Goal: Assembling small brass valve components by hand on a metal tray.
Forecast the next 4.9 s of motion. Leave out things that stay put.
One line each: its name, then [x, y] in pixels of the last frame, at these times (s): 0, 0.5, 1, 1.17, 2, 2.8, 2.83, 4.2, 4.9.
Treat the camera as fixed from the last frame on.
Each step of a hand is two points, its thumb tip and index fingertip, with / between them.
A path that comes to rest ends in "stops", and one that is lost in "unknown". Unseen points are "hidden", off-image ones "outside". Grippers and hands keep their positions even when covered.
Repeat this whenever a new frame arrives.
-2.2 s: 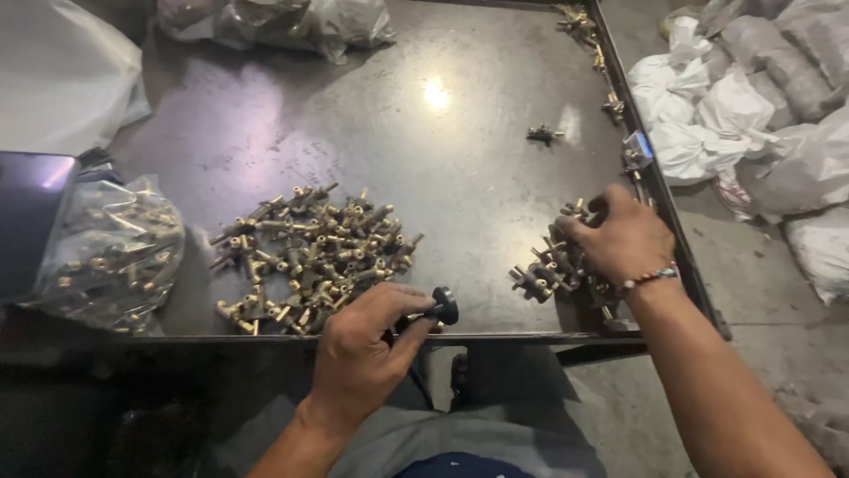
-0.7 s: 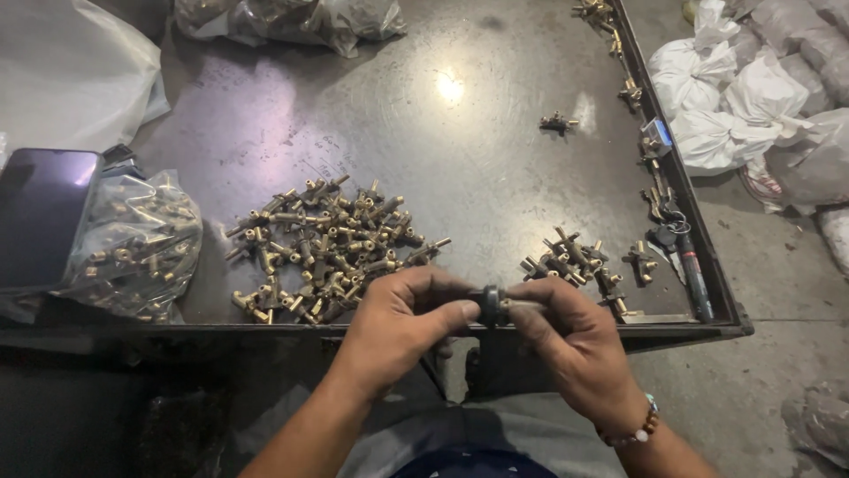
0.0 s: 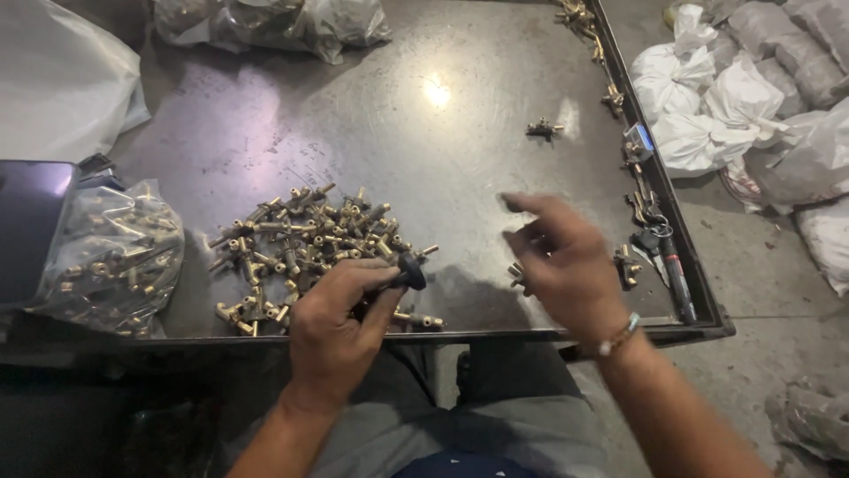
black knob tool: [410, 274] [414, 284] [481, 285] [485, 289] [483, 307] [423, 280] [424, 281] [470, 313] [436, 290]
small brass valve: hidden [536, 232] [519, 281] [516, 290] [509, 311] hidden hidden hidden hidden
small brass valve: hidden hidden hidden hidden hidden [552, 235] [553, 234] [496, 312] hidden
left hand: [401, 288]/[392, 271] [404, 299]/[399, 283] [470, 300]/[469, 278] [472, 305]/[471, 282] [461, 322]/[466, 305] [412, 294]/[404, 278] [414, 294]/[406, 278] [456, 322]/[459, 304] [425, 305]/[419, 287]
right hand: [505, 238]/[502, 202] [548, 237]/[548, 227] [540, 295]/[530, 278] [532, 305]/[523, 289] [523, 298]/[510, 298] [565, 231]/[571, 216] [557, 232]/[569, 219] [512, 328]/[510, 306] [474, 234]/[475, 177]

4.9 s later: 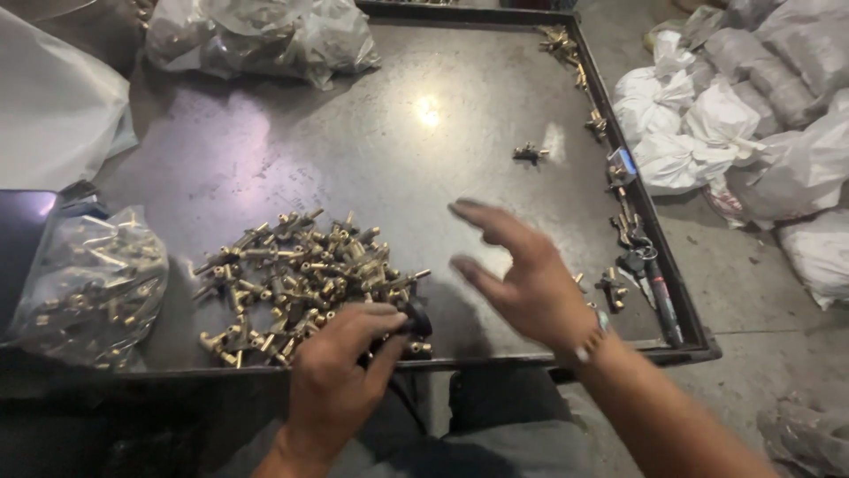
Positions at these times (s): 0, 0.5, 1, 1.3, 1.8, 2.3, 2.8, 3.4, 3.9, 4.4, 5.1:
black knob tool: [415, 320] [412, 310] [440, 309] [446, 317] [437, 347] [431, 358] [374, 320] [421, 348] [452, 338] [467, 348] [431, 335]
small brass valve: [531, 154] [521, 164] [482, 296] [480, 315] [461, 350] [462, 358] [398, 294] hidden hidden hidden hidden
small brass valve: hidden hidden hidden hidden hidden hidden hidden [516, 305] [495, 335] [493, 349] [522, 315]
left hand: [405, 335]/[398, 317] [403, 326]/[394, 308] [428, 324]/[421, 303] [431, 332]/[427, 311] [420, 347]/[426, 336] [410, 371]/[413, 350] [360, 341]/[346, 319] [408, 365]/[401, 341] [437, 353]/[433, 331] [445, 357]/[449, 342] [416, 352]/[414, 333]
right hand: [452, 262]/[452, 207] [518, 169]/[529, 159] [493, 299]/[490, 287] [489, 320]/[485, 307] [477, 367]/[478, 345] [473, 353]/[468, 354] [406, 308]/[403, 261] [516, 322]/[527, 305] [511, 344]/[500, 328] [501, 359]/[489, 340] [534, 308]/[514, 325]

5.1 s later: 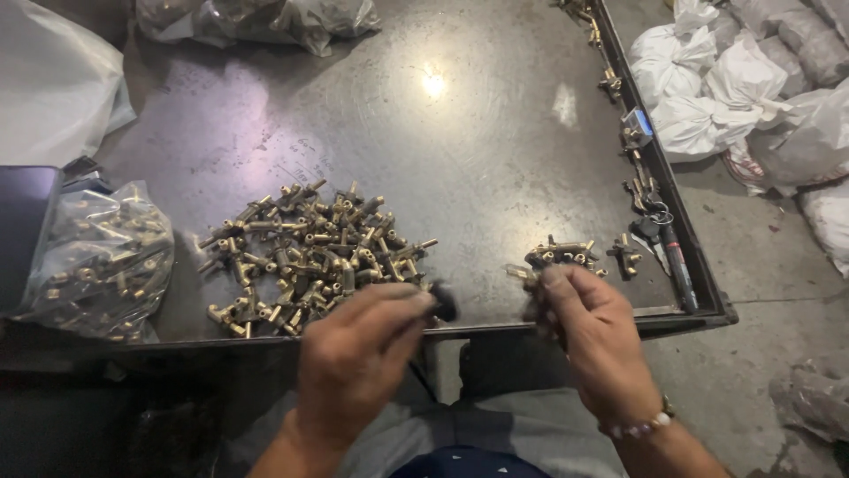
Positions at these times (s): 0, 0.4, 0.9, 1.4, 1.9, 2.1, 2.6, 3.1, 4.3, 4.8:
black knob tool: [442, 301] [445, 326] [468, 303] [491, 317] [496, 328] [448, 308] [449, 319] [470, 308] [477, 330] [416, 311]
small brass valve: hidden [582, 252] [535, 281] [515, 319] [522, 333] [519, 299] [384, 183] stops
small brass valve: hidden hidden hidden [536, 268] [536, 268] [536, 268] [538, 261] [511, 306] [502, 332] hidden
left hand: [426, 319]/[424, 299] [430, 343]/[428, 319] [453, 319]/[452, 295] [470, 329]/[474, 306] [470, 349]/[481, 326] [434, 324]/[431, 307] [436, 334]/[435, 309] [456, 325]/[453, 304] [454, 346]/[462, 326] [401, 330]/[394, 311]
right hand: [549, 275]/[528, 293] [572, 259]/[577, 228] [554, 300]/[545, 280] [526, 337]/[516, 307] [536, 328]/[521, 336] [530, 304]/[515, 310] [534, 273]/[551, 257] [526, 308]/[521, 290] [517, 323]/[502, 321] [510, 280]/[501, 233]

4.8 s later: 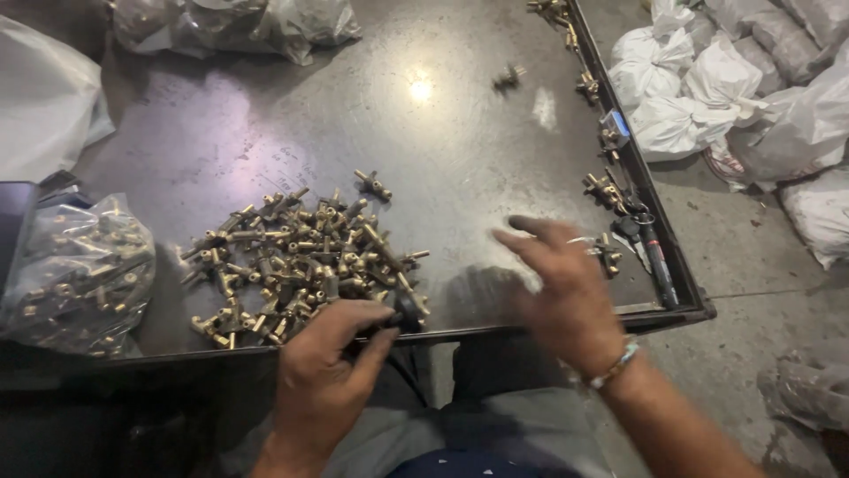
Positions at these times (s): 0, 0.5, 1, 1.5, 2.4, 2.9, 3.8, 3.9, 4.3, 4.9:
black knob tool: [405, 312] [432, 321] [460, 307] [460, 325] [463, 332] [433, 309] [409, 315] [407, 315] [411, 322] [456, 321]
small brass valve: [550, 248] [543, 244] [494, 308] [489, 322] [490, 330] [465, 302] [482, 284] [474, 267] hidden hidden
small brass valve: [576, 282] [576, 282] [576, 282] [576, 282] [576, 282] [576, 282] [576, 282] [576, 282] [576, 282] [543, 294]
left hand: [391, 331]/[383, 312] [420, 336]/[411, 316] [444, 321]/[441, 299] [440, 338]/[438, 315] [439, 353]/[448, 331] [420, 325]/[413, 306] [398, 331]/[391, 313] [393, 331]/[385, 316] [399, 340]/[393, 318] [439, 336]/[440, 313]
right hand: [497, 278]/[487, 232] [535, 257]/[543, 247] [510, 318]/[502, 299] [504, 334]/[498, 316] [503, 330]/[492, 322] [471, 300]/[461, 295] [486, 288]/[476, 279] [488, 260]/[475, 251] [547, 274]/[559, 248] [560, 295]/[553, 284]

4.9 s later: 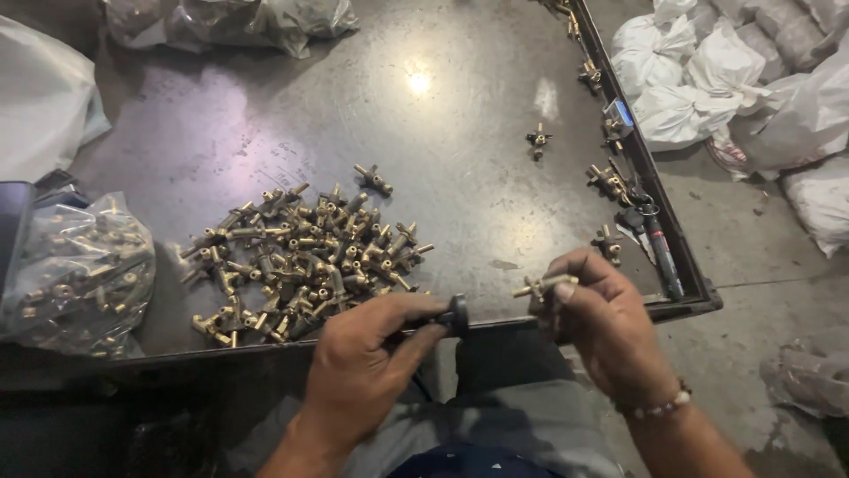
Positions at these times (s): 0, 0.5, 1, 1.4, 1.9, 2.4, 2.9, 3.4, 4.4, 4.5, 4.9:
black knob tool: [456, 316] [476, 320] [465, 342] [477, 332] [468, 337] [425, 313] [427, 300] [467, 286] [474, 312] [425, 297] [425, 306]
small brass valve: [544, 287] [508, 319] [488, 341] [502, 334] [514, 336] hidden hidden hidden hidden hidden hidden
small brass valve: [539, 139] [539, 139] [539, 139] [539, 139] [539, 139] [528, 167] [521, 187] [498, 290] [503, 316] [513, 289] hidden
left hand: [439, 331]/[439, 308] [457, 338]/[456, 312] [446, 341]/[452, 333] [448, 351]/[463, 331] [433, 358]/[449, 335] [414, 328]/[406, 307] [417, 315]/[411, 295] [451, 303]/[448, 277] [451, 336]/[456, 316] [410, 314]/[405, 292] [413, 325]/[405, 303]
right hand: [561, 288]/[553, 277] [524, 320]/[515, 309] [511, 352]/[504, 333] [515, 331]/[500, 333] [530, 341]/[522, 327] [494, 174]/[505, 148] [520, 187]/[523, 174] [511, 295]/[494, 283] [515, 309]/[504, 316] [517, 288]/[505, 290] [553, 254]/[568, 225]

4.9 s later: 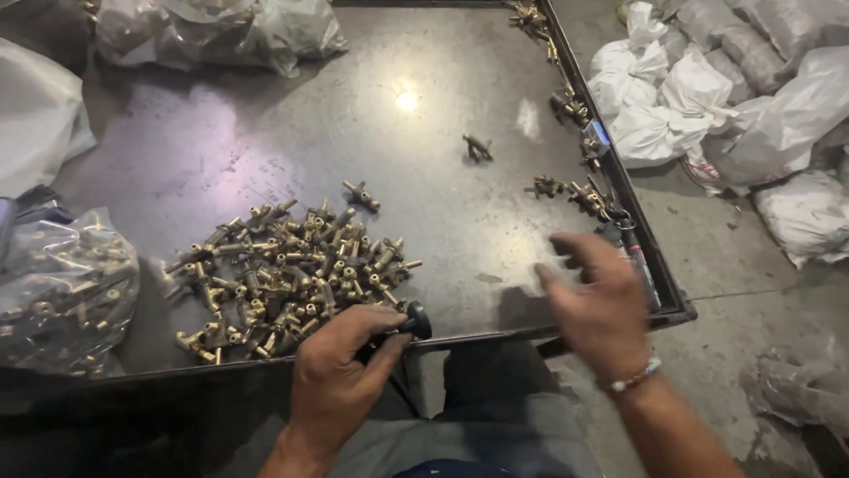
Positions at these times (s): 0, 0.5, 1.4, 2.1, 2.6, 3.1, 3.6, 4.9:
black knob tool: [417, 320] [423, 319] [473, 315] [478, 336] [441, 313] [411, 307] [406, 295] [437, 320]
small brass valve: [575, 262] [563, 266] [497, 321] [500, 336] [512, 293] hidden hidden hidden
small brass valve: [478, 149] [478, 149] [478, 149] [478, 149] [478, 149] [460, 177] [451, 268] [445, 331]
left hand: [405, 339]/[397, 318] [409, 336]/[401, 316] [454, 330]/[457, 307] [460, 346]/[463, 328] [424, 328]/[423, 311] [398, 325]/[391, 305] [396, 310]/[391, 294] [420, 327]/[427, 312]
right hand: [539, 268]/[552, 240] [566, 266]/[578, 256] [518, 317]/[495, 327] [504, 342]/[494, 340] [520, 288]/[508, 312] [461, 172]/[463, 149] [478, 248]/[470, 259] [467, 328]/[458, 313]

